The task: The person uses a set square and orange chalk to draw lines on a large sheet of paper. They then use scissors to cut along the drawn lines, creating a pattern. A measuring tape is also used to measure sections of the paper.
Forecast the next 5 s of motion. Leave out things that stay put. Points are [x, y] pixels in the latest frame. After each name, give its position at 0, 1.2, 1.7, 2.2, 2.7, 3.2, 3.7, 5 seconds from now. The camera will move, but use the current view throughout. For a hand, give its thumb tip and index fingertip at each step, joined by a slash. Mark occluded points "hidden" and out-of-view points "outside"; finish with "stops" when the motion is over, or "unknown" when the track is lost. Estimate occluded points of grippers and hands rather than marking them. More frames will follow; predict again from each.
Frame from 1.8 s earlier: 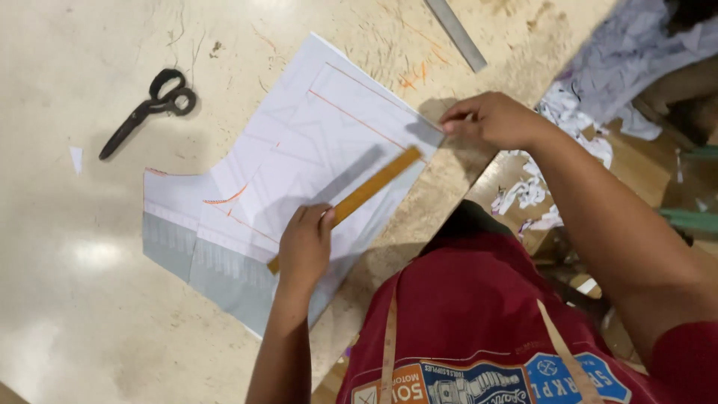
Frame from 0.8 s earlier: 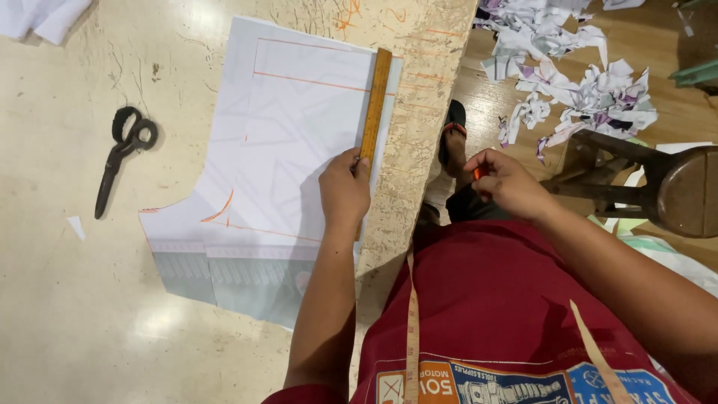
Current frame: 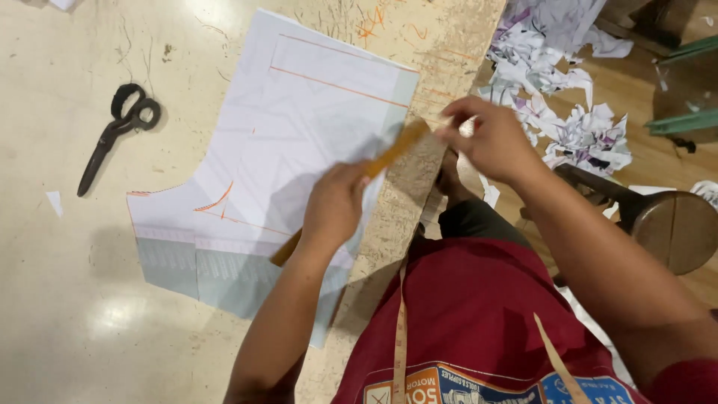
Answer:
yellow-brown wooden ruler: [352, 191] [381, 153] [381, 154] [382, 153] [384, 152] [381, 153] [349, 222] [360, 220]
orange tailor's chalk: hidden [415, 142] [406, 141] [411, 138] [404, 143] [416, 140] [464, 190] [375, 230]
left hand: [369, 178]/[372, 168] [384, 137]/[381, 128] [383, 136]/[381, 133] [381, 135]/[380, 131] [383, 137]/[381, 133] [383, 139]/[381, 136] [350, 209]/[352, 201] [356, 211]/[360, 205]
right hand: [438, 142]/[446, 129] [413, 152]/[414, 134] [404, 147]/[402, 134] [410, 144]/[409, 132] [403, 151]/[399, 137] [416, 149]/[411, 139] [463, 199]/[463, 184] [378, 237]/[370, 220]

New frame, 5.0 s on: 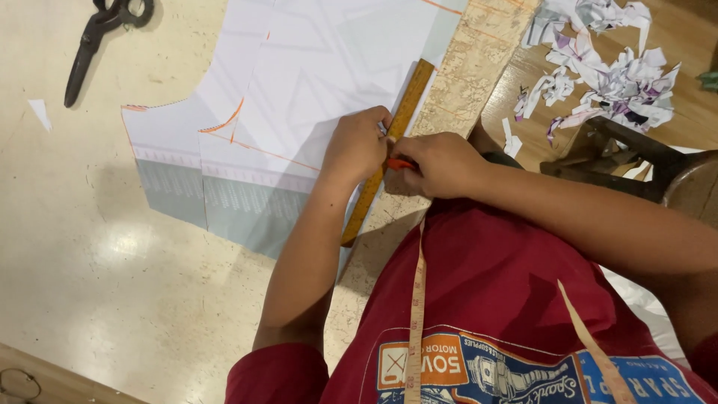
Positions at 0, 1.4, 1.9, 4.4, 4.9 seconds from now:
yellow-brown wooden ruler: [387, 151] [336, 141] [386, 47] outside outside
orange tailor's chalk: [402, 165] [410, 151] [445, 45] [297, 168] [405, 39]
white and grey printed pattern sheet: [297, 101] [297, 101] [297, 101] outside [215, 183]
left hand: [384, 141]/[388, 134] [316, 145]/[308, 147] [376, 58]/[365, 74] unknown
right hand: [404, 173]/[397, 153] [414, 155]/[407, 141] [428, 76]/[422, 42] [261, 227]/[273, 223] [386, 60]/[389, 61]

